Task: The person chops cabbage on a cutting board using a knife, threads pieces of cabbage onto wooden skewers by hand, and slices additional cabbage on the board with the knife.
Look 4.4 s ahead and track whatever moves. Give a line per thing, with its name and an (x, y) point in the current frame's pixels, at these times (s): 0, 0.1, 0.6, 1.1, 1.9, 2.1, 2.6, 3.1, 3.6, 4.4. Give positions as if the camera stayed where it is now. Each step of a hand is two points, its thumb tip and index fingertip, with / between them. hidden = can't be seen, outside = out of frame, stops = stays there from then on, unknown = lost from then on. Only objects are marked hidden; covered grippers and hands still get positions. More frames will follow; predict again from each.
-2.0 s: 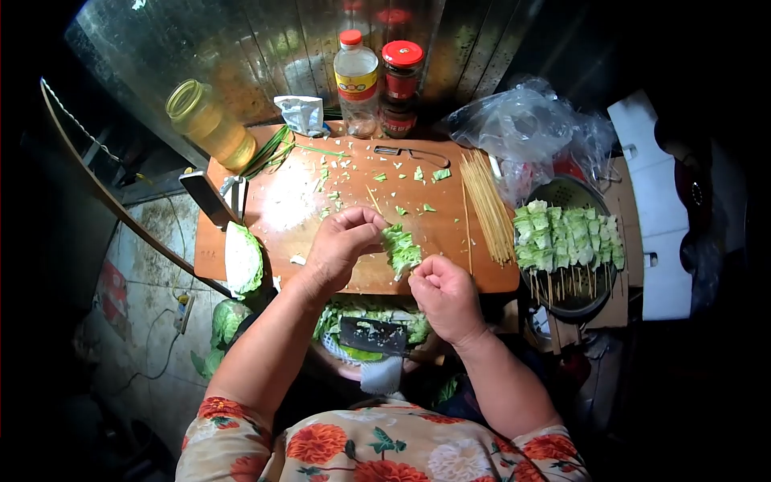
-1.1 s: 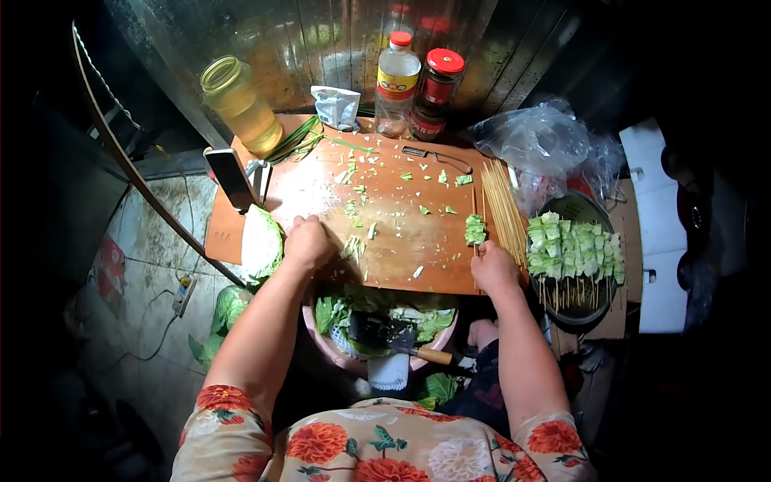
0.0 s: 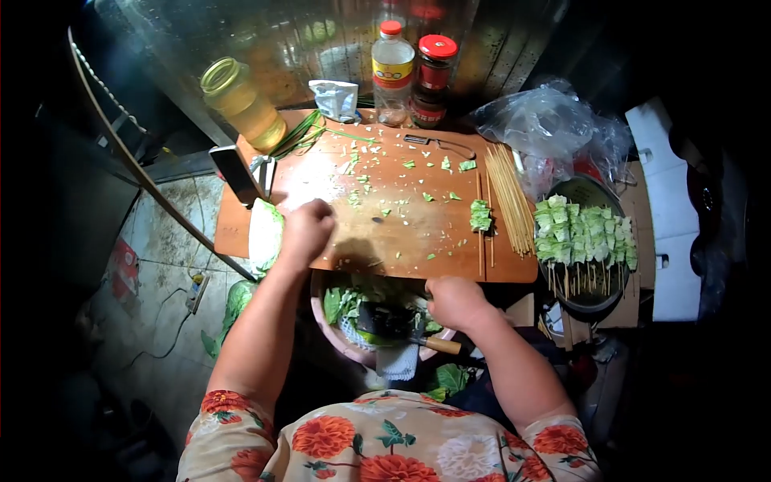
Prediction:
large cabbage wedge: (265, 236) (274, 240) (277, 240) (371, 239) (369, 238) (378, 241) stops
left hand: (326, 222)/(328, 213) (271, 207)/(267, 198) (266, 223)/(271, 232) (372, 235)/(352, 205) (368, 233)/(353, 214) (375, 241)/(361, 220) (379, 241)/(369, 222) (376, 252)/(372, 227) (376, 250)/(372, 224) (380, 245)/(372, 220)
right hand: (432, 305)/(434, 293) (431, 328)/(431, 319) (444, 353)/(444, 347) (402, 292)/(401, 276) (386, 247)/(387, 221) (393, 257)/(396, 232) (400, 243)/(399, 232) (389, 254)/(402, 234) (388, 254)/(403, 233) (394, 251)/(402, 231)

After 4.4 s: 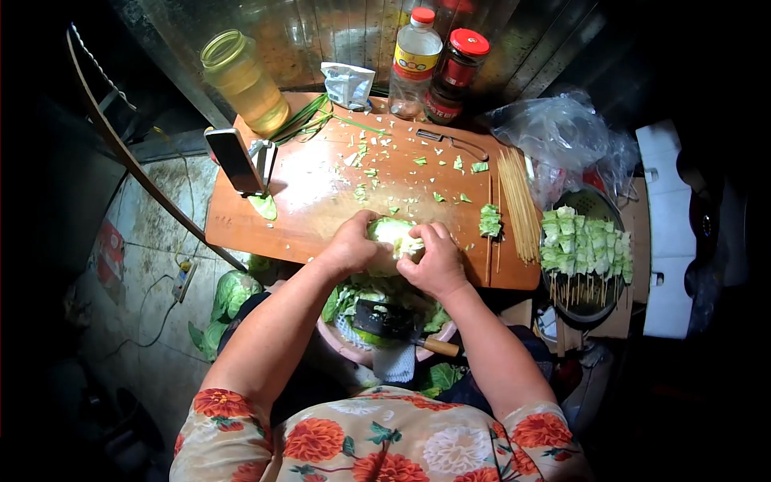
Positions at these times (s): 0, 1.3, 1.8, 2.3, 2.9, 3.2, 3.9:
large cabbage wedge: (390, 243) (316, 191) (308, 193) stops
cleaver with wooden handle: (388, 321) (388, 321) (388, 321) (388, 320) (388, 320) (393, 321) (430, 255)
left hand: (390, 247)/(381, 219) (306, 195)/(287, 185) (391, 255)/(389, 232) (407, 265)/(397, 249) (405, 251)/(397, 250) (403, 257)/(392, 248) (408, 254)/(396, 258)
right hand: (405, 256)/(416, 235) (408, 263)/(402, 248) (428, 266)/(411, 235) (432, 339)/(428, 332) (428, 350)/(430, 335) (448, 352)/(446, 338) (434, 330)/(439, 333)

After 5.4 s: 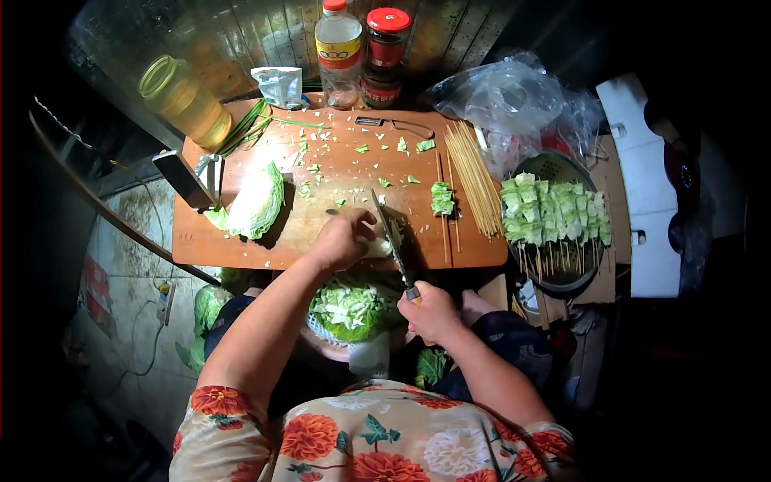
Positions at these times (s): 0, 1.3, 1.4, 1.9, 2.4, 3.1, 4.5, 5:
cleaver with wooden handle: (388, 231) (388, 233) (397, 226) (378, 241) (372, 235) (363, 234) (351, 244) (351, 239)
pale cabbage heart chunk: (376, 246) (368, 248) (358, 232) (355, 232) (354, 232) (355, 230) stops
left hand: (368, 249)/(370, 227) (362, 241)/(354, 234) (350, 228)/(340, 228) (355, 239)/(356, 254) (355, 238)/(348, 240) (342, 234)/(335, 228) stops
right hand: (402, 301)/(408, 306) (398, 300)/(403, 299) (397, 295)/(403, 299) (371, 309)/(377, 311) (375, 300)/(379, 304) (384, 296)/(393, 308) (375, 302)/(388, 314) (374, 291)/(386, 304)

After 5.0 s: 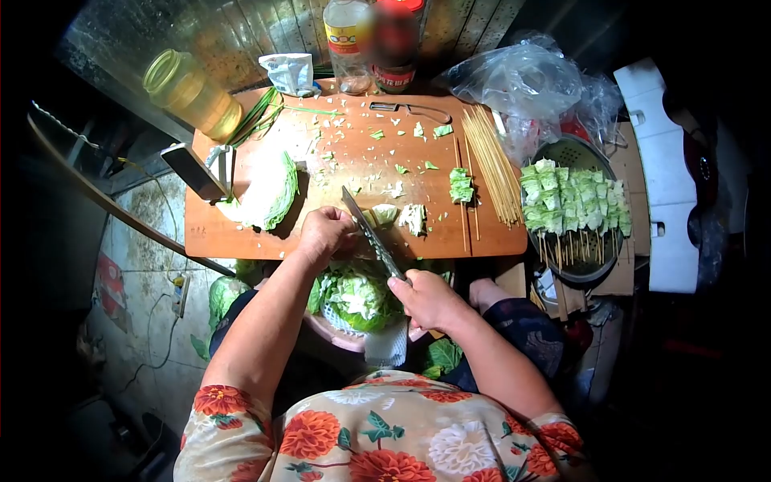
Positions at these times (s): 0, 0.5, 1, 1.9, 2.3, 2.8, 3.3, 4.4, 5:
large cabbage wedge: (271, 189) (271, 189) (271, 189) (271, 189) (271, 189) (271, 189) (273, 187) (337, 214) (335, 212)
cleaver with wooden handle: (367, 228) (361, 226) (370, 210) (431, 185) (446, 182) (428, 189) (373, 177) (357, 198) (359, 198)
pale cabbage heart chunk: (377, 217) (376, 217) (373, 217) (407, 183) (415, 171) stops
left hand: (355, 221)/(350, 223) (357, 231)/(351, 228) (350, 243)/(347, 241) (402, 198)/(398, 179) (419, 183)/(394, 146) (421, 269)/(421, 263) (267, 189)/(247, 182) (328, 203)/(322, 187) (327, 206)/(320, 188)
right hand: (391, 281)/(403, 294) (380, 273)/(394, 281) (388, 270)/(403, 278) (432, 268)/(440, 276) (442, 267)/(447, 273) (424, 275)/(430, 281) (399, 265)/(414, 270) (387, 251)/(401, 257) (379, 241)/(393, 248)

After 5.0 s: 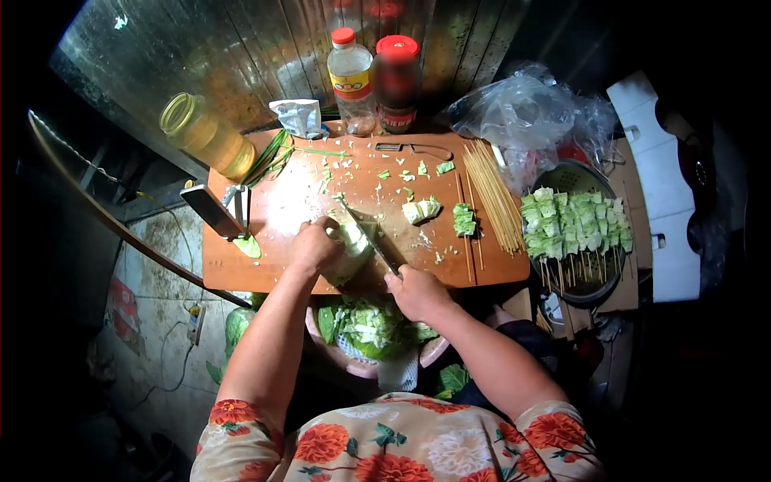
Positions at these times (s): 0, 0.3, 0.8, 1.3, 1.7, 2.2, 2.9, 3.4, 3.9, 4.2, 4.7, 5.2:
large cabbage wedge: (347, 249) (346, 252) (346, 254) (345, 254) (345, 255) (305, 242) (287, 241) stops
cleaver with wooden handle: (369, 236) (387, 217) (350, 241) (352, 246) (350, 242) (345, 244) (373, 222) (368, 249) (372, 248) (373, 248) (371, 248) (359, 253)
thick cabbage slice: hidden hidden hidden hidden hidden (355, 239) (363, 244) (368, 250) (367, 250) (366, 250) (366, 250) (372, 247)
left hand: (339, 244)/(332, 227) (334, 243)/(330, 227) (332, 246)/(323, 229) (331, 246)/(322, 230) (330, 245)/(321, 230) (300, 230)/(289, 216) (346, 248)/(351, 229) (365, 256)/(349, 246) (355, 252)/(350, 251) (355, 254)/(347, 257) stops
right hand: (388, 276)/(401, 282) (405, 259)/(417, 268) (381, 290)/(395, 292) (383, 290)/(396, 296) (380, 285)/(395, 292) (372, 285)/(385, 289) (398, 281)/(414, 290) (390, 302)/(405, 304) (396, 300)/(408, 301) (396, 296)/(408, 298) (389, 294)/(402, 298) (388, 304)/(403, 309)

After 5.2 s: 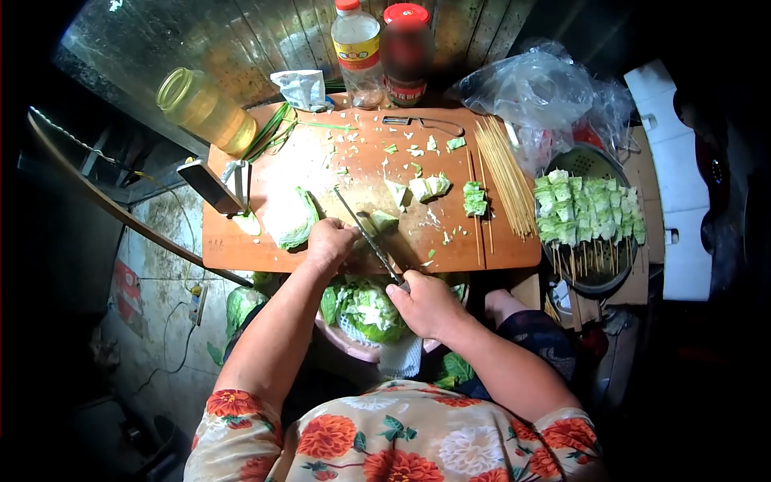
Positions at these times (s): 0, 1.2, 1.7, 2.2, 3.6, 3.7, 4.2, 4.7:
wooden skewer with cabbage pieces: (475, 199) (475, 199) (475, 199) (474, 201) (376, 259) (378, 260) (389, 248) (405, 227)
cleaver with wooden handle: (363, 231) (361, 241) (389, 314) stops
small layered cabbage chunk: hidden (308, 203) (355, 195) (389, 204) (310, 182) (316, 184) (376, 223) (393, 198)
left hand: (359, 230)/(351, 236) (315, 206)/(311, 202) (345, 197)/(346, 184) (382, 209)/(376, 197) (318, 196)/(305, 170) (324, 199)/(312, 171) (363, 224)/(364, 203) (335, 191)/(338, 176)
right hand: (392, 286)/(408, 292) (391, 292)/(406, 293) (429, 338)/(431, 329) (469, 233)/(482, 234) (409, 304)/(406, 295) (406, 305)/(406, 298) (410, 292)/(411, 290) (425, 268)/(419, 268)

